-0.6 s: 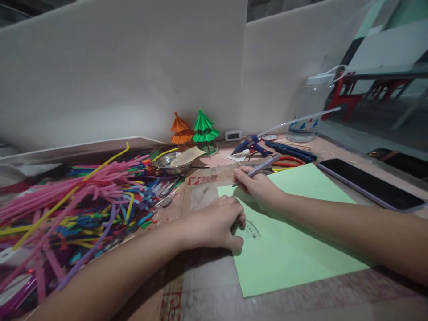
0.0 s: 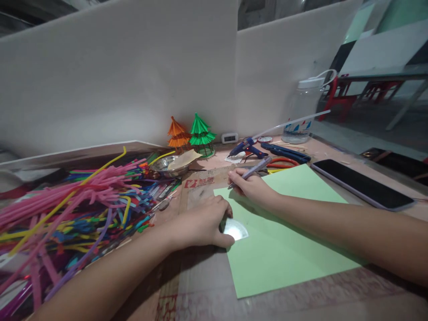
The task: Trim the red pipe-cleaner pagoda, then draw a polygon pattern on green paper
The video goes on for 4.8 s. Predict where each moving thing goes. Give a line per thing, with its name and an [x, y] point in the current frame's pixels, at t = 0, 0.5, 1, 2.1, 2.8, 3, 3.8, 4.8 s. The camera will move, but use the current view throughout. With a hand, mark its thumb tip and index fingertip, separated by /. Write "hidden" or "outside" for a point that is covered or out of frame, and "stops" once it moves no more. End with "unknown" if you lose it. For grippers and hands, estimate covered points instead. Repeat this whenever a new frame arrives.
purple pen: [250, 173] [250, 172] [254, 172] [252, 188] [257, 206] [268, 219] [270, 226] [263, 216]
clear triangular set square: hidden hidden hidden [217, 178] [232, 197] [234, 203] [232, 215] [238, 218]
green paper sheet: [281, 227] [281, 227] [281, 227] [281, 227] [289, 239] [294, 237] [294, 237] [288, 223]
left hand: [231, 244]/[230, 221] [172, 155]/[174, 152] [208, 216]/[214, 193] [203, 192]/[199, 185] [229, 198]/[229, 201] [226, 180]/[234, 196] [220, 218]/[225, 217] [226, 225]/[234, 222]
right hand: [226, 171]/[231, 185] [225, 172]/[231, 185] [229, 169]/[233, 183] [249, 183]/[246, 180] [240, 194]/[237, 190] [244, 195]/[241, 200] [250, 220]/[244, 209] [244, 207]/[244, 201]

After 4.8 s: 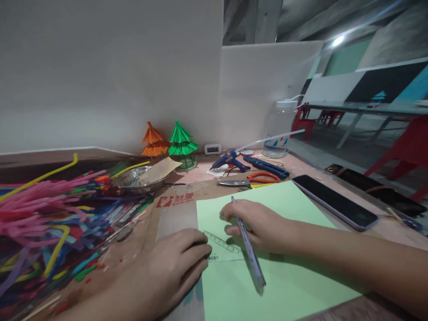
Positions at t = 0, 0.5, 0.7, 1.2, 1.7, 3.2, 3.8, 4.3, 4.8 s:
purple pen: [247, 243] [263, 247] [272, 241] [277, 247] [282, 248] [277, 222] stops
clear triangular set square: [219, 248] [224, 251] [226, 254] [225, 248] [227, 250] [229, 251] stops
left hand: [204, 260]/[214, 253] [203, 264]/[215, 255] [201, 265]/[215, 257] [201, 265]/[216, 257] [215, 262]/[224, 249] [217, 264]/[226, 247] stops
right hand: [226, 232]/[226, 224] [226, 226]/[237, 229] [227, 221]/[240, 236] [228, 229]/[232, 247] [225, 226]/[233, 245] [222, 213]/[234, 228] stops

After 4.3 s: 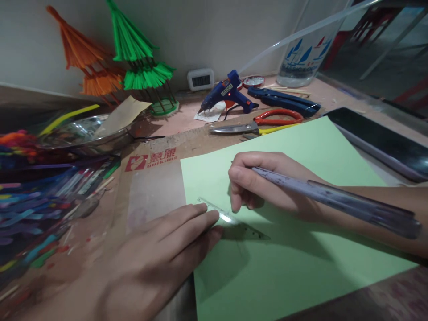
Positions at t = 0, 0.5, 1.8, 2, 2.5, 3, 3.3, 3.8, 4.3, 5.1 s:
purple pen: [324, 193] [320, 193] [322, 196] [322, 196] [321, 197] [320, 199] stops

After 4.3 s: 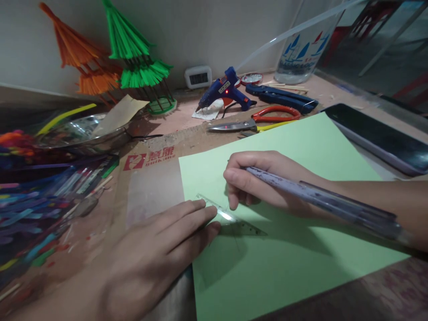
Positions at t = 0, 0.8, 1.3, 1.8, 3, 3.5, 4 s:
left hand: [200, 242]/[226, 213] [209, 241]/[223, 215] unknown

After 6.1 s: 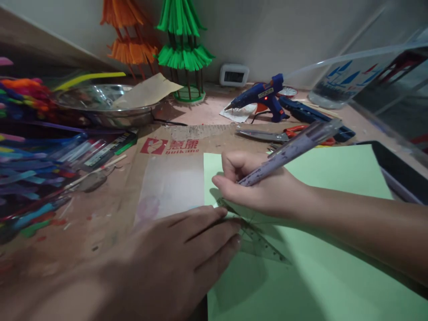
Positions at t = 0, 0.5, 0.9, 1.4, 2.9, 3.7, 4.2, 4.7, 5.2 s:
left hand: [213, 259]/[241, 242] [223, 258]/[242, 243] [219, 259]/[239, 243] [216, 252]/[240, 241] [215, 257]/[237, 245] [221, 258]/[236, 242] [224, 262]/[240, 240] [221, 262]/[238, 242] [224, 264]/[239, 242]
right hand: [213, 183]/[238, 187] [212, 184]/[238, 188] [212, 185]/[239, 188] [212, 185]/[239, 188] [213, 185]/[238, 190] [213, 185]/[240, 190] [219, 195]/[246, 196] [212, 185]/[238, 188] [213, 186]/[238, 188]

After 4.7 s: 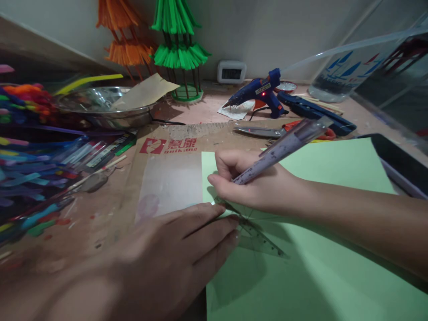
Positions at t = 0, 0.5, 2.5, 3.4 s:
purple pen: [274, 155] [272, 156] [310, 182] hidden
left hand: [218, 257]/[237, 237] [222, 259]/[238, 238] [196, 265]/[244, 253] [241, 248]/[244, 245]
right hand: [210, 182]/[234, 184] [210, 183]/[235, 185] [231, 194]/[259, 206] [269, 261]/[267, 226]

